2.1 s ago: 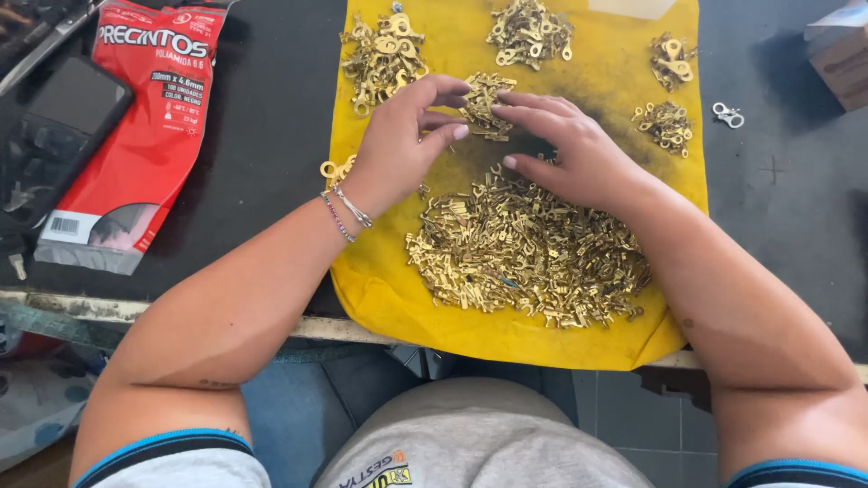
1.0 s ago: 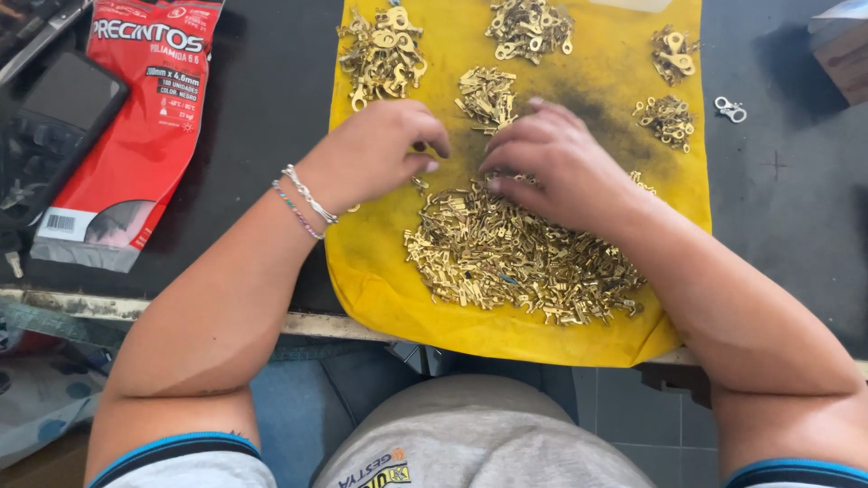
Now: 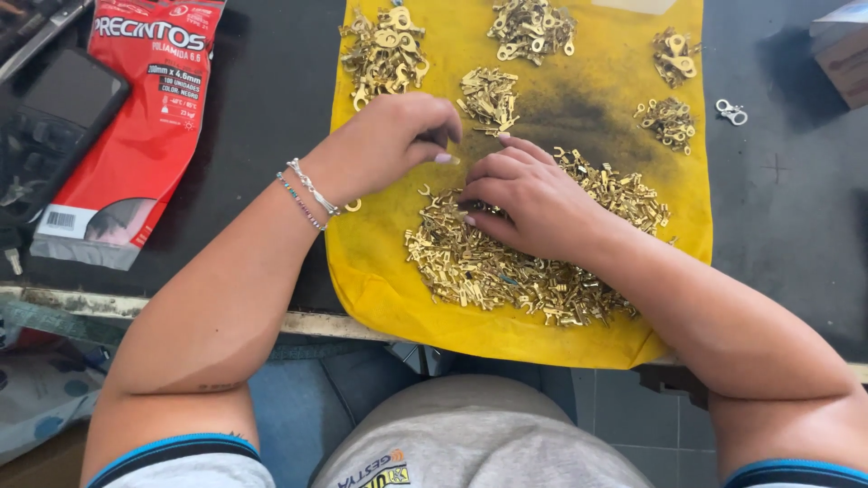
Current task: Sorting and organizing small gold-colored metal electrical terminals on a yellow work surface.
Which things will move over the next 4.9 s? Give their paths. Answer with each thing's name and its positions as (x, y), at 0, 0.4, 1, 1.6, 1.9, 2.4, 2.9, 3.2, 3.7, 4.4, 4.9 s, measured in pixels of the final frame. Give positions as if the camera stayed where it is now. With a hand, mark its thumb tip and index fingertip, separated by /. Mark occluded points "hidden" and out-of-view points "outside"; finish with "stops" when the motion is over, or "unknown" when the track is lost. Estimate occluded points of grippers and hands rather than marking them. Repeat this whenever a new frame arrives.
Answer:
small gold terminal: (453, 146) (478, 87) hidden hidden hidden hidden hidden hidden hidden hidden hidden
small gold terminal: hidden hidden (464, 192) (462, 199) (469, 183) (479, 145) hidden hidden hidden hidden hidden
small gold terminal: hidden hidden hidden hidden (488, 174) (517, 113) (516, 112) (493, 131) hidden hidden hidden
small gold terminal: hidden hidden hidden hidden hidden hidden hidden hidden (429, 215) (484, 90) hidden
left hand: (448, 154)/(445, 143) (482, 94)/(488, 69) (455, 194)/(458, 187) (455, 204)/(457, 198) (463, 192)/(463, 183) (473, 143)/(475, 133) (471, 152)/(461, 137) (417, 220)/(428, 199) (419, 215)/(421, 210) (479, 94)/(473, 95) (485, 159)/(476, 150)
right hand: (464, 220)/(467, 199) (455, 229)/(459, 204) (475, 214)/(479, 200) (474, 219)/(475, 202) (491, 177)/(490, 171) (524, 123)/(520, 102) (524, 116)/(514, 100) (512, 147)/(504, 130) (472, 223)/(471, 202) (460, 227)/(459, 214) (527, 127)/(522, 119)

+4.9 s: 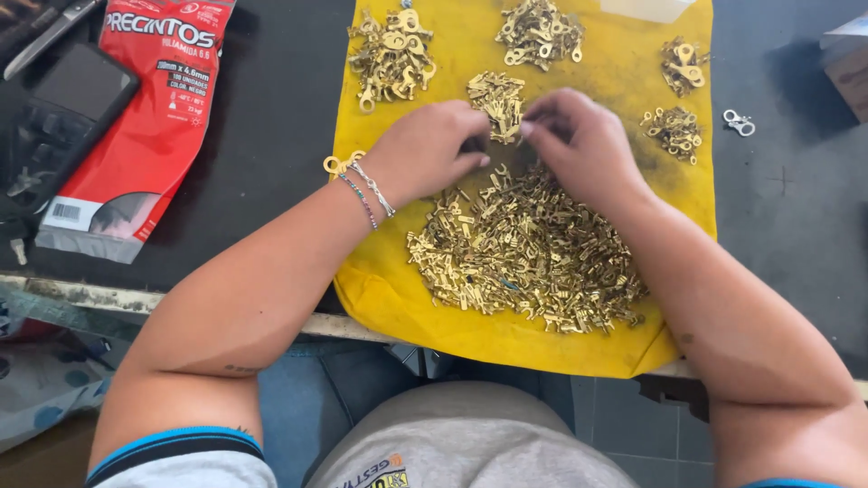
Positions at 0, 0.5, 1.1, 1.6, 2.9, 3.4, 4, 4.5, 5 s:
left hand: (488, 163)/(479, 154) (489, 169)/(490, 142) (470, 197)/(478, 182) (492, 186)/(487, 172) (497, 175)/(497, 175) (516, 200)/(516, 179) (509, 192)/(511, 176) (505, 191)/(512, 178) (528, 195)/(521, 178)
right hand: (531, 132)/(526, 124) (535, 142)/(525, 133) (537, 164)/(522, 161) (525, 204)/(523, 184) (563, 189)/(557, 184) (554, 203)/(545, 192) (553, 201)/(553, 185) (562, 193)/(551, 187) (555, 181)/(545, 175)

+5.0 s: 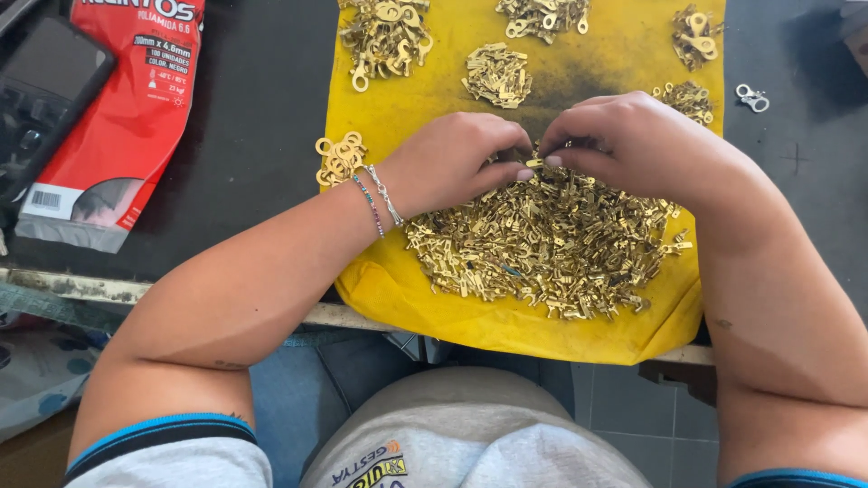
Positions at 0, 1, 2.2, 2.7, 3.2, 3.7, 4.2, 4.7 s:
small gold terminal: hidden hidden hidden hidden hidden (544, 124) (507, 73) hidden
left hand: (531, 176)/(524, 158) (531, 140)/(520, 122) (522, 143)/(516, 150) (528, 149)/(541, 153) (504, 151)/(528, 157) (537, 126)/(540, 127) (504, 82)/(507, 75) (522, 111)/(524, 91)
right hand: (559, 161)/(549, 155) (584, 164)/(568, 160) (595, 155)/(582, 147) (617, 170)/(602, 162) (599, 203)/(600, 191) (603, 215)/(594, 200) (597, 212)/(586, 195) (605, 210)/(598, 183)

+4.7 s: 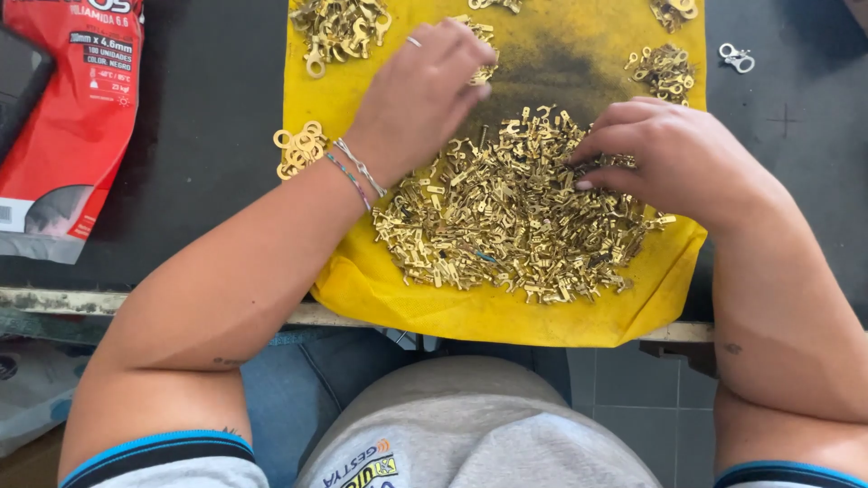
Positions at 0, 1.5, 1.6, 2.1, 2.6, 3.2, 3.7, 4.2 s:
small gold terminal: hidden (489, 74) (466, 41) (468, 62) hidden hidden hidden hidden
small gold terminal: hidden hidden hidden hidden hidden (545, 184) (536, 161) (458, 60)
left hand: (488, 89)/(487, 67) (493, 69)/(467, 77) (464, 41)/(453, 46) (460, 70)/(470, 43) (520, 143)/(519, 129) (540, 192)/(531, 202) (533, 171)/(503, 174) (459, 70)/(458, 48)
right hand: (581, 190)/(574, 161) (529, 204)/(522, 190) (525, 217)/(503, 191) (522, 209)/(536, 186) (526, 199)/(528, 183) (557, 182)/(563, 149) (549, 182)/(551, 139) (561, 170)/(559, 154)

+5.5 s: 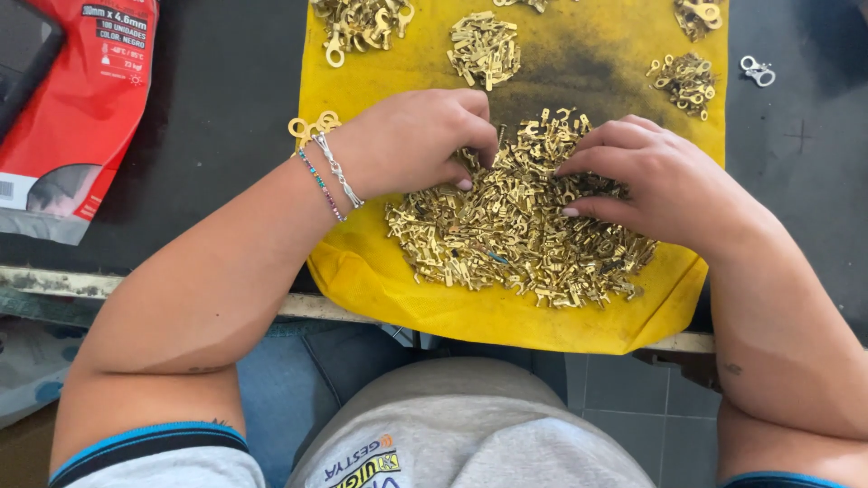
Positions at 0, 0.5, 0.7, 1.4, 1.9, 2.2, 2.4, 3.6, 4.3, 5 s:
small gold terminal: hidden (491, 117) (480, 50) hidden hidden hidden hidden hidden hidden hidden
small gold terminal: hidden hidden hidden hidden hidden hidden hidden (539, 179) (543, 170) (538, 138)
left hand: (467, 187)/(481, 169) (491, 130)/(486, 118) (479, 60)/(474, 51) (529, 187)/(542, 146) (525, 181)/(507, 168) (519, 183)/(518, 161) (522, 184)/(512, 159) (531, 185)/(526, 163) (523, 175)/(514, 173) (539, 141)/(518, 136)
right hand: (568, 215)/(559, 173) (569, 215)/(564, 172) (569, 213)/(565, 174) (593, 194)/(587, 168) (557, 188)/(559, 170) (555, 181)/(557, 169) (558, 185)/(562, 172) (554, 187)/(558, 173) (557, 190)/(553, 175) (573, 153)/(568, 137)

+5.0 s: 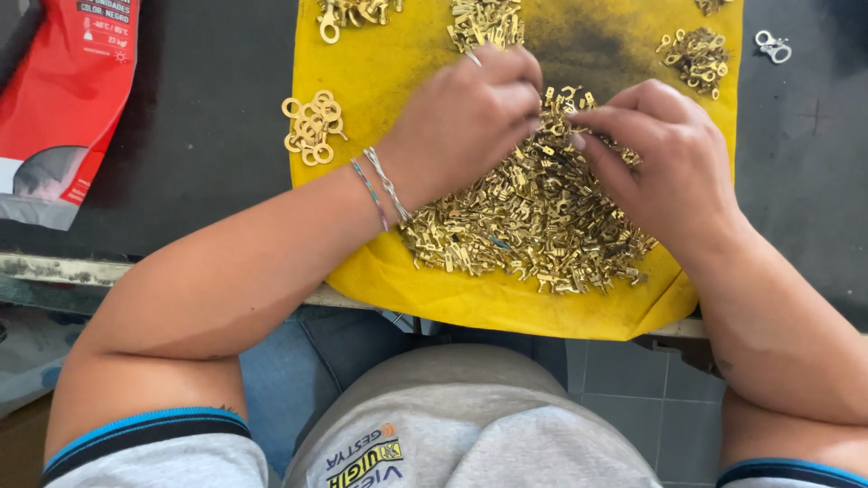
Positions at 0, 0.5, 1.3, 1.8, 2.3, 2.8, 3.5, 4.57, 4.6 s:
small gold terminal: (541, 118) (499, 32) hidden hidden hidden hidden hidden hidden hidden
left hand: (542, 121)/(521, 116) (506, 36)/(483, 15) (502, 178)/(518, 128) (495, 160)/(500, 139) (481, 119)/(504, 131) (476, 16)/outside (530, 205)/(571, 138) (513, 207)/(537, 169) (513, 206)/(539, 168)
right hand: (578, 134)/(573, 116) (577, 142)/(586, 81) (607, 207)/(606, 176) (577, 201)/(575, 170) (574, 202)/(573, 169) (573, 201)/(571, 168) (652, 181)/(638, 151) (645, 141)/(644, 131) (651, 139)/(650, 127)

